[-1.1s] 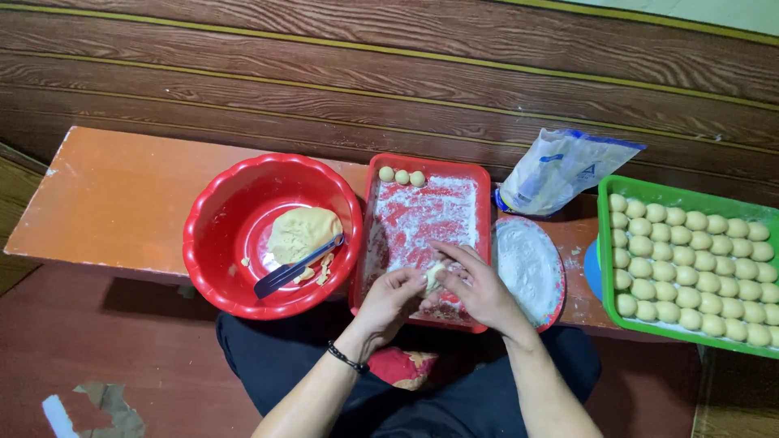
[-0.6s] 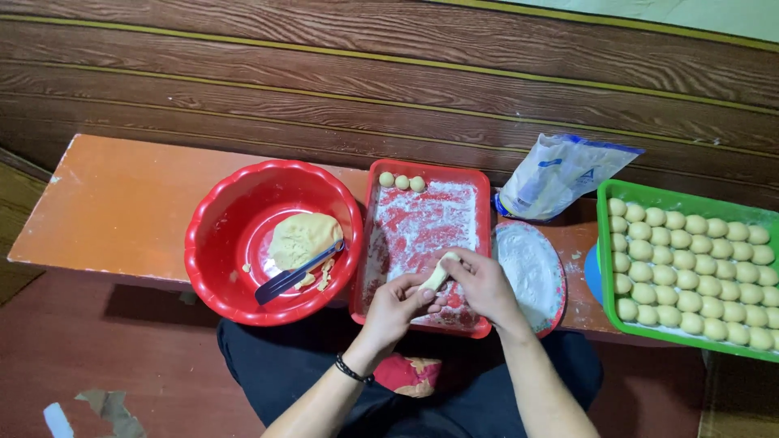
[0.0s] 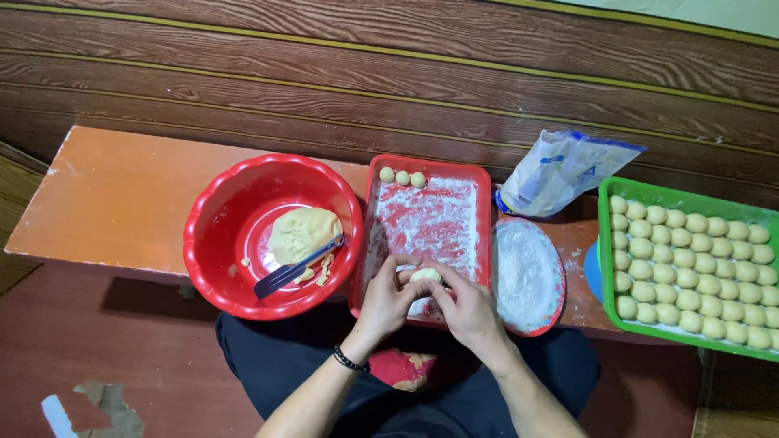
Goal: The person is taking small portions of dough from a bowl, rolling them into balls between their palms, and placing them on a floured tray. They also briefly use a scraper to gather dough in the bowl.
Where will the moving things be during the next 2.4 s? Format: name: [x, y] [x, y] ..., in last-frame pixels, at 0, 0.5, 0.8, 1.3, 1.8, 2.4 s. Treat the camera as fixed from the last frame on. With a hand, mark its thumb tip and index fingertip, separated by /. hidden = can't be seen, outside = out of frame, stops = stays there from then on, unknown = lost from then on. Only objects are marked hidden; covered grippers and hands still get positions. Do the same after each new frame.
small piece of pale yellow dough: [425, 276] [438, 277] [440, 286] [437, 279] [437, 273] [427, 281]
left hand: [430, 284]/[420, 265] [428, 283]/[439, 284] [435, 289]/[441, 299] [439, 287]/[446, 294] [440, 290]/[454, 282] [429, 286]/[435, 277]
right hand: [428, 285]/[425, 262] [430, 285]/[429, 267] [439, 287]/[424, 262] [433, 278]/[424, 269] [440, 259]/[432, 255] [432, 289]/[435, 248]

